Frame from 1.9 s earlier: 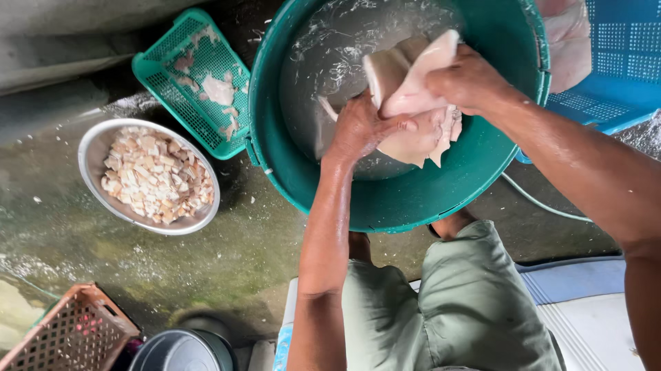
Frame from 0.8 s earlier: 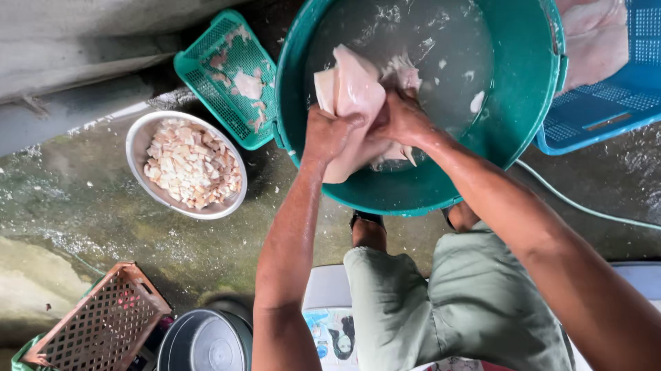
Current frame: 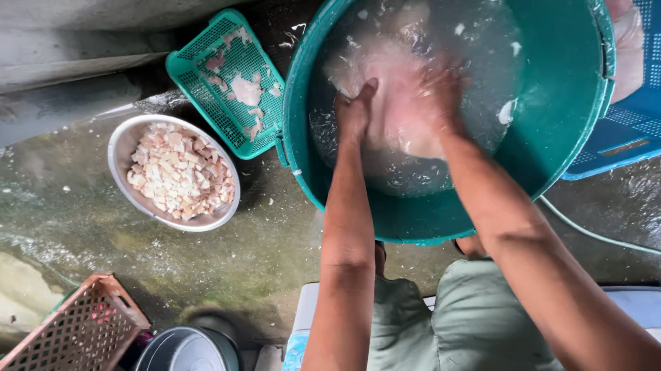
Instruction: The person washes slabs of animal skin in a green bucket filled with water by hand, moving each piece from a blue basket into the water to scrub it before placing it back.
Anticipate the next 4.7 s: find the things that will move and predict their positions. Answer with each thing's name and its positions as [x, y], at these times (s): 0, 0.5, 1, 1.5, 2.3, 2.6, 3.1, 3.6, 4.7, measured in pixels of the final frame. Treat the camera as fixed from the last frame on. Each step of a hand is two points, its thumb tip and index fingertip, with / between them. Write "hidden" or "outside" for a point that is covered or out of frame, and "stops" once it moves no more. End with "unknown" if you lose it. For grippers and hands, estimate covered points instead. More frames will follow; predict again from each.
bunch of pink skin slabs: [395, 93] [389, 102] [391, 103] [397, 112] [482, 134] [601, 157] outside [652, 47] outside
left hand: [371, 85]/[348, 90] [342, 95]/[365, 89] [363, 111]/[361, 112] [371, 120]/[367, 101] [425, 148]/[416, 132] [508, 171]/[501, 151] [618, 120]/[608, 107] [573, 74]/[558, 64] [581, 75]/[629, 30]
right hand: [435, 66]/[445, 62] [401, 87]/[410, 64] [400, 81]/[400, 63] [426, 111]/[437, 87] [488, 159]/[510, 148] [566, 179]/[606, 174] outside [651, 81]/outside [622, 76]/[644, 59]

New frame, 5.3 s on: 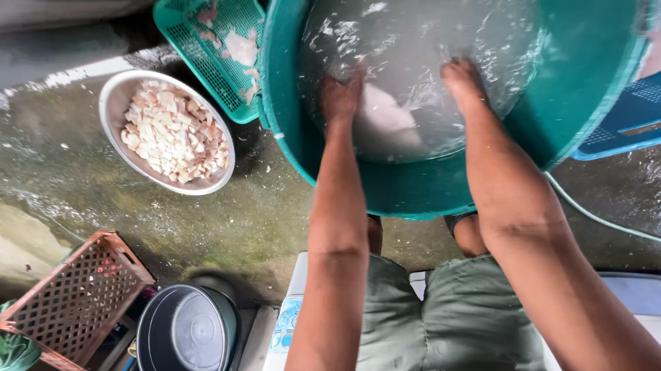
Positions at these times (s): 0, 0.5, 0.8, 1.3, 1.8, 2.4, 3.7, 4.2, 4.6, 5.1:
small white skin slab: [387, 113] [408, 72] [397, 54] [389, 91] [383, 67] [374, 89] [349, 33] [334, 20] [314, 13] [274, 34]
stack of red-patched skin slabs: hidden hidden hidden hidden hidden hidden [461, 30] [428, 46] [411, 59] [411, 94]
left hand: [363, 63]/[331, 61] [402, 55]/[401, 50] [375, 48]/[401, 50] [385, 75]/[365, 71] [380, 81]/[370, 93] [384, 82]/[378, 88] [368, 56]/[365, 51] [377, 43]/[385, 32] [384, 38]/[394, 23] [360, 42]/[374, 30]
right hand: [437, 67]/[449, 79] [421, 56]/[419, 54] [403, 46]/[414, 15] [383, 69]/[380, 61] [443, 59]/[453, 56] [432, 56]/[446, 51] [485, 5]/[478, 10] [418, 93]/[445, 2] [414, 17]/[408, 11] [427, 94]/[415, 87]

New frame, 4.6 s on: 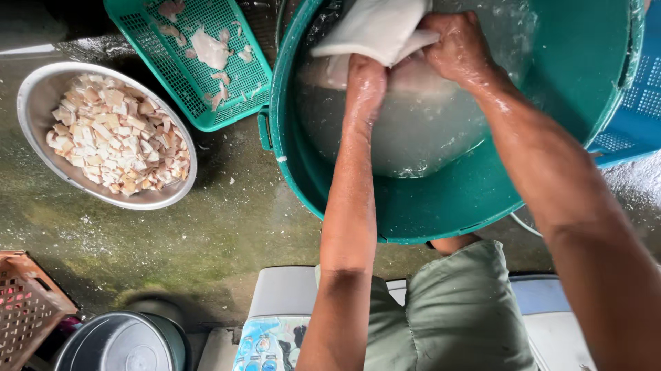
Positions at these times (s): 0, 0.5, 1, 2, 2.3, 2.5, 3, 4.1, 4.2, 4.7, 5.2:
small white skin slab: [374, 28] [340, 59] [385, 81] [423, 112] [388, 56] stops
stack of red-patched skin slabs: [408, 77] [409, 112] [413, 125] [433, 143] [420, 140] [406, 133] [399, 98] [394, 136] [393, 126] [404, 124] [426, 144]
left hand: [383, 52]/[393, 39] [366, 55]/[376, 44] [373, 103]/[367, 109] [406, 113]/[403, 115] [364, 105]/[372, 114] [327, 91]/[339, 101] [330, 80]/[343, 90] [358, 93]/[372, 102] [359, 94]/[372, 102] [367, 97]/[379, 103] [376, 93]/[389, 98]
right hand: [420, 38]/[414, 30] [422, 112]/[408, 104] [422, 81]/[423, 81] [433, 119]/[446, 99] [427, 118]/[429, 98] [436, 101]/[440, 96] [446, 31]/[451, 28] [441, 132]/[437, 147] [450, 67]/[447, 91] [419, 72]/[418, 68] [424, 98]/[428, 91]

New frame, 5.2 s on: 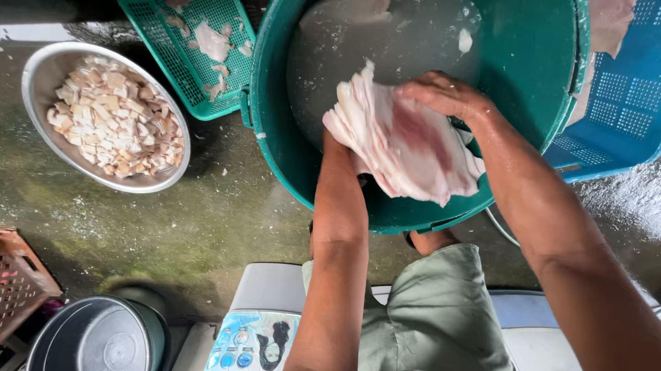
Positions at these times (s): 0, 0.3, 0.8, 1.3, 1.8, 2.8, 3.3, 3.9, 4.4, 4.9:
stack of red-patched skin slabs: [405, 139] [397, 157] [382, 131] [402, 129] [413, 105] [415, 118] [402, 108] [417, 140] [392, 109] [389, 96]
left hand: [360, 89]/[373, 97] [373, 94]/[389, 103] [363, 99]/[377, 108] [383, 92]/[390, 98] [375, 97]/[381, 101] [396, 103]/[405, 106] [377, 109]/[386, 108] [435, 134]/[440, 130] [347, 69]/[371, 67] [348, 74]/[378, 74]
right hand: [399, 89]/[405, 85] [405, 140]/[426, 122] [490, 165]/[490, 144] [442, 150]/[432, 148] [414, 68]/[421, 63] [421, 63]/[433, 62] [428, 67]/[426, 66] [423, 71]/[417, 78] [376, 60]/[378, 32] [382, 17]/outside

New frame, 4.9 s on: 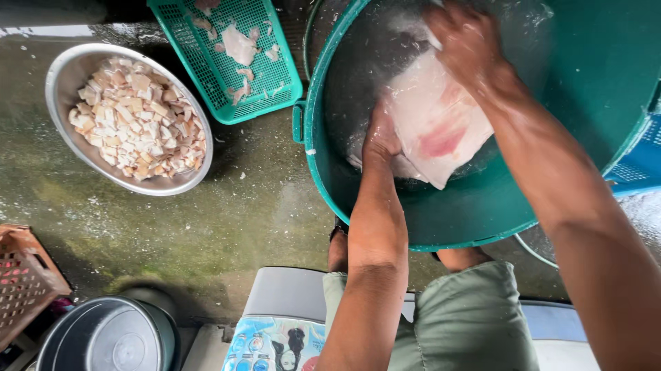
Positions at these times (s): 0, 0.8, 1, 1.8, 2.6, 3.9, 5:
stack of red-patched skin slabs: [436, 115] [440, 100] [439, 118] [417, 75] [432, 125] [421, 105] [486, 139]
left hand: [392, 89]/[421, 89] [402, 100]/[413, 97] [403, 95]/[415, 93] [412, 104]/[398, 84] [412, 88]/[383, 96] [389, 106]/[385, 107] [464, 174]/[458, 166]
right hand: [441, 37]/[431, 5] [402, 104]/[402, 76] [410, 101]/[416, 71] [478, 77]/[488, 68] [461, 93]/[447, 90] [455, 96]/[446, 96] [547, 202]/[573, 187]

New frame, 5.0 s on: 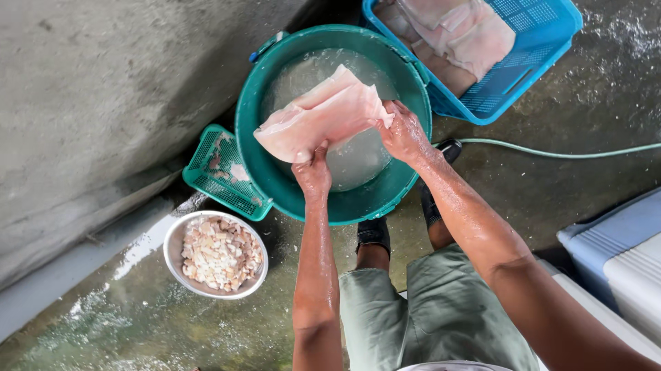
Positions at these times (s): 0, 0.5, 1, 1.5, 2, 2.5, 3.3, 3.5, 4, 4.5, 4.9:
stack of red-patched skin slabs: [322, 115] [440, 51] [460, 52] [438, 55] [438, 55] [438, 55] hidden hidden hidden hidden hidden
tan skin slab: hidden hidden hidden hidden hidden hidden [304, 129] [316, 115] [327, 121] [326, 112] [305, 118]
pale pointed skin slab: hidden hidden hidden hidden hidden hidden hidden hidden hidden [285, 78] [320, 120]
left hand: [324, 143]/[321, 142] [426, 82]/[422, 76] [446, 85]/[434, 76] [450, 96]/[422, 64] [469, 72]/[473, 30] [311, 110]/[288, 93] [286, 136]/[311, 122] [314, 129]/[322, 126] [319, 137]/[326, 141] [310, 130]/[326, 130] [299, 153]/[321, 133]
right hand: [374, 119]/[376, 99] [502, 59]/[516, 43] [512, 54]/[521, 38] [481, 76]/[495, 41] [476, 61]/[484, 32] [333, 111]/[330, 75] [310, 120]/[302, 115] [325, 98]/[322, 81] [320, 88]/[313, 74] [298, 76]/[290, 72] [318, 148]/[312, 138]

